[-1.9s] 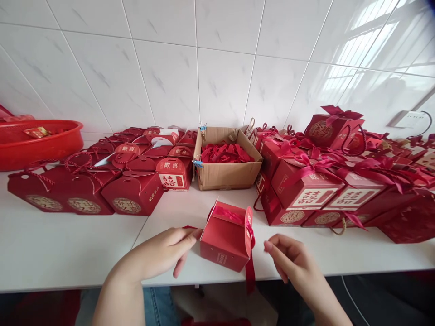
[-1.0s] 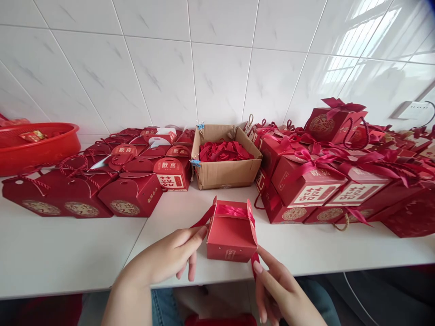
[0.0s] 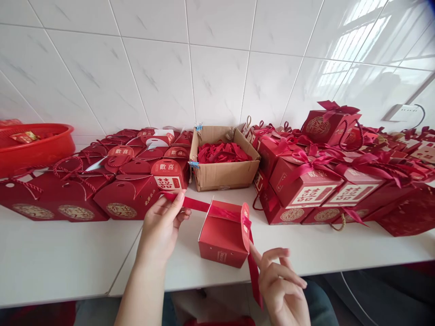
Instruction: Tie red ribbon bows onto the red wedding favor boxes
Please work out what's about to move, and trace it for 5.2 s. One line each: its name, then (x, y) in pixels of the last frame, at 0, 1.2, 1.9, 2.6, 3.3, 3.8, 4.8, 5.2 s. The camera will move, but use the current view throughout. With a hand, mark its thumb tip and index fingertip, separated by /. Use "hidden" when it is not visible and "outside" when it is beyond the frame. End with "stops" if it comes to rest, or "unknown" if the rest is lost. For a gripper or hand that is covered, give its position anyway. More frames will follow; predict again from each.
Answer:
red favor box with gold lettering: (224, 235) (225, 234) (226, 232) (225, 244) (234, 281) (244, 289) stops
red satin ribbon: (224, 213) (223, 212) (223, 212) (224, 216) (230, 228) (238, 232) (252, 146) (256, 147)
left hand: (186, 194)/(182, 191) (142, 193)/(143, 200) (141, 194)/(143, 198) (138, 180)/(145, 184) (204, 122)/(216, 132) (220, 129)/(218, 136) (262, 146)/(247, 138) (253, 146)/(248, 140)
right hand: (279, 253)/(258, 242) (268, 234)/(274, 242) (261, 235)/(277, 242) (316, 186)/(311, 208) (281, 129)/(271, 140) (294, 120)/(288, 142) (266, 142)/(258, 158) (265, 138)/(260, 146)

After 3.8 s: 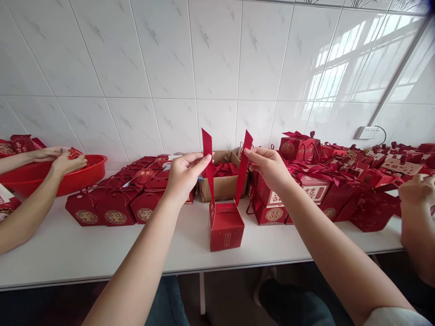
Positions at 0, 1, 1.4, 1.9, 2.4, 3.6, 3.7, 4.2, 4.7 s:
red satin ribbon: (225, 206) (230, 163) (232, 163) (226, 175) (227, 169) (223, 213) stops
left hand: (214, 157)/(214, 159) (232, 162)/(228, 160) (230, 163)/(228, 160) (220, 171)/(222, 180) (221, 171)/(222, 174) (186, 223)/(185, 224) (200, 217)/(199, 212) (217, 218)/(212, 203) (219, 218)/(212, 224)
right hand: (244, 151)/(247, 161) (233, 161)/(232, 168) (232, 159)/(232, 163) (234, 178)/(231, 181) (238, 167)/(233, 169) (264, 219)/(260, 214) (249, 215)/(244, 210) (231, 214)/(227, 209) (230, 212)/(243, 220)

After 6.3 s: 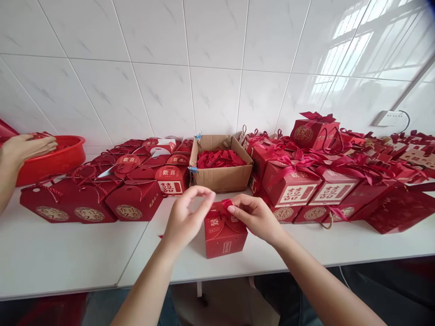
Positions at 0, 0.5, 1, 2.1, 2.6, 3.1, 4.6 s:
red favor box with gold lettering: (225, 231) (225, 232) (224, 234) (222, 235) (221, 235) (222, 236) (217, 240)
red satin ribbon: (226, 207) (217, 209) (226, 199) (225, 207) (226, 208) (223, 211) (225, 214)
left hand: (215, 197)/(214, 201) (204, 209)/(199, 216) (226, 186)/(227, 179) (220, 210)/(219, 211) (224, 213)/(223, 216) (221, 215)/(222, 217) (222, 219)/(225, 215)
right hand: (228, 207)/(227, 213) (224, 208)/(221, 212) (221, 215)/(227, 225) (224, 211)/(223, 220) (224, 211)/(223, 220) (227, 212)/(226, 210) (224, 216)/(219, 225)

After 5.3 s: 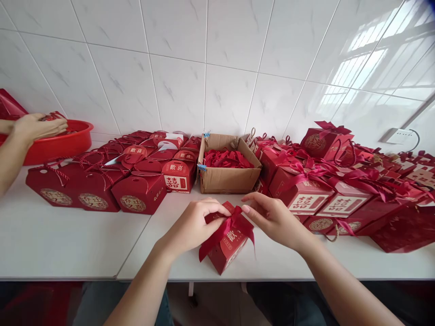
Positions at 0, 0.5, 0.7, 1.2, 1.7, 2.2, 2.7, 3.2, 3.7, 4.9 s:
red satin ribbon: (231, 222) (224, 225) (220, 227) (220, 227) (221, 227) (220, 229) (221, 223) (229, 221) (229, 220) (232, 219)
left hand: (222, 217)/(231, 218) (222, 215)/(230, 217) (221, 212)/(226, 216) (213, 214)/(220, 218) (220, 211)/(218, 213) (221, 207)/(217, 213) (217, 205)/(211, 208) (231, 214)/(228, 216) (229, 221)/(226, 209) (232, 216)/(228, 219)
right hand: (242, 210)/(239, 207) (243, 220)/(227, 225) (244, 223)/(222, 228) (240, 227)/(220, 232) (240, 227)/(222, 232) (238, 230)/(220, 232) (242, 221)/(224, 223) (239, 207)/(239, 203) (244, 210)/(244, 204) (245, 207)/(242, 204)

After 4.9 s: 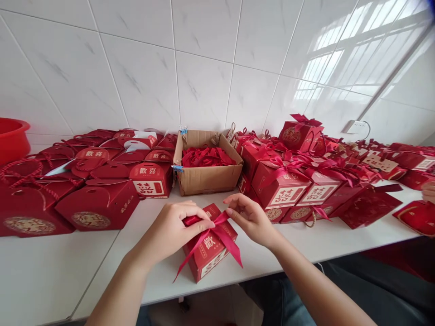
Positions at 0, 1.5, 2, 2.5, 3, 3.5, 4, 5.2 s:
red favor box with gold lettering: (209, 244) (202, 249) (207, 245) (209, 246) (209, 244) (204, 243) (201, 246) (208, 248)
red satin ribbon: (213, 225) (201, 235) (206, 229) (213, 228) (211, 229) (207, 228) (201, 231) (208, 233)
left hand: (213, 224)/(210, 226) (194, 208)/(190, 219) (197, 207)/(193, 215) (214, 226)/(210, 230) (214, 227)/(209, 231) (195, 210)/(193, 218) (198, 207)/(197, 213) (188, 242)/(199, 240)
right hand: (227, 211)/(224, 207) (205, 230)/(212, 232) (222, 219)/(233, 229) (224, 211)/(236, 226) (225, 211)/(236, 224) (218, 213)/(220, 213) (207, 229)/(212, 232) (199, 273)/(236, 231)

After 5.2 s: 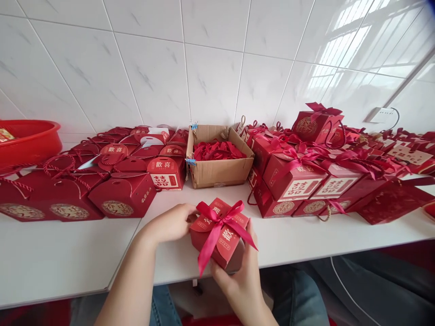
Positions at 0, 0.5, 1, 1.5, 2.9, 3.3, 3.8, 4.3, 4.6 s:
red favor box with gold lettering: (221, 235) (243, 245) (275, 162) (293, 117) (286, 121) (286, 121) (286, 121) (287, 122) (288, 125)
red satin ribbon: (221, 221) (255, 230) (283, 144) (298, 99) (292, 102) (292, 102) (292, 102) (292, 101) (289, 105)
red favor box with gold medallion and bow: (316, 126) (316, 126) hidden hidden (324, 123) (321, 121) (334, 117) stops
right hand: (214, 257)/(248, 220) (243, 284)/(293, 222) unknown

